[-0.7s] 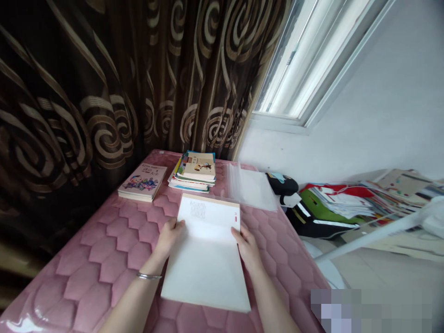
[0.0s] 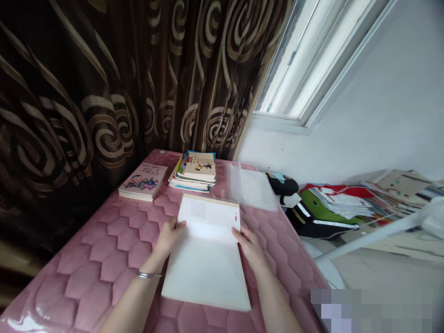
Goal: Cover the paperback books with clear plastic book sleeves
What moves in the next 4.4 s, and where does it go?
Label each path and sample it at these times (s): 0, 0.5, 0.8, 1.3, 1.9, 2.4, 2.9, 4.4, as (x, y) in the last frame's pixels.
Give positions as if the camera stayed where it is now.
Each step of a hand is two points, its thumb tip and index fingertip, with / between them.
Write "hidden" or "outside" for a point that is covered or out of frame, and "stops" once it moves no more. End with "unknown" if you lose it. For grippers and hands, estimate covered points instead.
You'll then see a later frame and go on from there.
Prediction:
left hand: (185, 221)/(176, 229) (186, 222)/(183, 224) (184, 221)/(180, 226) (183, 222)/(180, 227) (182, 223)/(181, 227) (181, 222)/(181, 221) (181, 223)/(176, 217) (200, 220)/(196, 206)
right hand: (231, 228)/(226, 226) (231, 230)/(227, 224) (232, 232)/(229, 225) (233, 230)/(233, 240) (233, 230)/(233, 238) (230, 228)/(232, 235) (228, 228)/(227, 220) (229, 229)/(225, 223)

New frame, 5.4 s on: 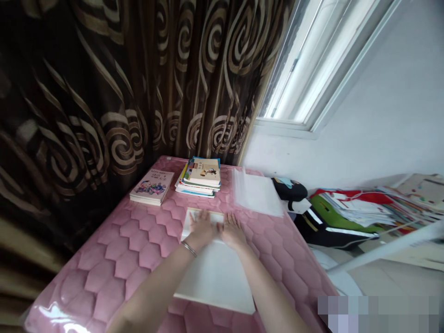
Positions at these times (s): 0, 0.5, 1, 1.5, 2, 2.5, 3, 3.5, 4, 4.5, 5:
left hand: (213, 225)/(212, 213) (200, 221)/(196, 209) (198, 223)/(194, 210) (195, 226)/(194, 215) (193, 237)/(190, 225) (194, 237)/(190, 226) (193, 237)/(190, 225) (194, 238)/(190, 227) (193, 237)/(189, 227) (227, 244)/(225, 233) (236, 246)/(230, 234)
right hand: (220, 223)/(226, 214) (220, 223)/(226, 214) (202, 223)/(204, 214) (219, 223)/(226, 215) (199, 221)/(207, 217) (188, 208)/(199, 210) (188, 223)/(193, 221) (187, 210)/(193, 212) (219, 234)/(216, 234) (234, 234)/(232, 243) (231, 222)/(237, 226)

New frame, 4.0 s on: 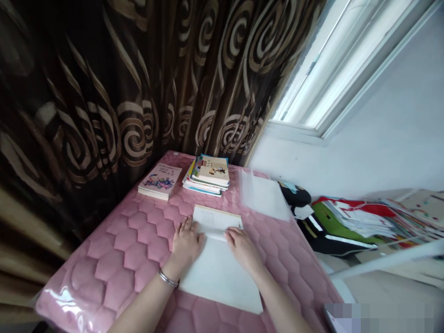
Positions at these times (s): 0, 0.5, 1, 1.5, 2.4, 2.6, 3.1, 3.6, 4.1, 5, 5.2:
left hand: (201, 234)/(197, 223) (236, 243)/(232, 232) (244, 246)/(238, 234) (245, 246)/(238, 234) (244, 246)/(237, 234) (244, 247)/(237, 234) (244, 246)/(238, 234) (241, 241)/(235, 229) (210, 219)/(208, 206) (203, 217)/(200, 205) (196, 215)/(194, 203)
right hand: (227, 233)/(223, 232) (241, 234)/(239, 242) (237, 221)/(243, 226) (239, 219)/(244, 221) (238, 214)/(245, 218) (239, 215)/(245, 219) (238, 221)/(244, 226) (234, 221)/(234, 212) (232, 222)/(230, 213) stops

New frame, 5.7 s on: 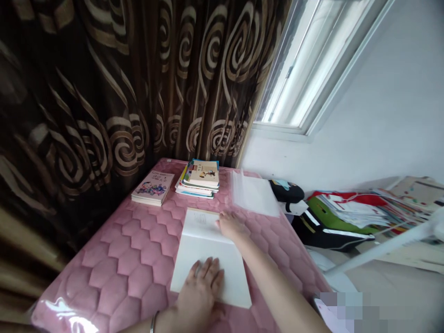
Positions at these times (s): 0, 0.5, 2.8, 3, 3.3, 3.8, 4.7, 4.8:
cream paperback book in clear sleeve: (210, 249) (211, 250) (209, 238) (196, 240) (192, 238) (191, 240) (206, 244) (208, 243)
left hand: (226, 315)/(225, 272) (224, 293)/(226, 278) (221, 233)/(221, 228) (200, 222)/(212, 225) (178, 227)/(185, 239) (171, 241)/(175, 244) (186, 238)/(187, 244) (185, 240)/(187, 244)

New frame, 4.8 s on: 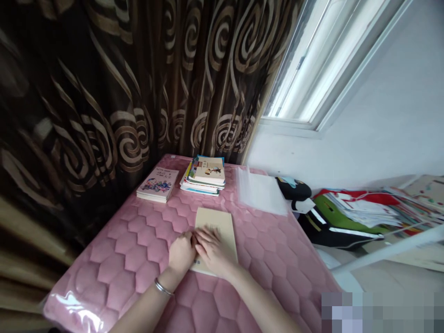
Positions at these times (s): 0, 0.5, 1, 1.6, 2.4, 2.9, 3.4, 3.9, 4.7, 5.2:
cream paperback book in clear sleeve: (214, 240) (214, 243) (215, 242) (215, 240) (216, 241) (215, 241) (213, 241) (213, 241) (206, 224) (211, 229)
left hand: (191, 237)/(193, 241) (192, 236)/(193, 242) (192, 236)/(192, 241) (219, 233)/(218, 219) (202, 247)/(199, 228) (203, 247)/(201, 229) (193, 259)/(198, 242) (201, 256)/(197, 251) (217, 245)/(225, 232) (224, 252)/(225, 242)
right hand: (202, 242)/(196, 232) (193, 211)/(193, 205) (219, 226)/(222, 215) (223, 224)/(224, 213) (222, 228)/(224, 217) (221, 257)/(221, 238) (221, 257)/(220, 239) (221, 257)/(220, 239) (228, 215)/(213, 215) (226, 220)/(223, 221)

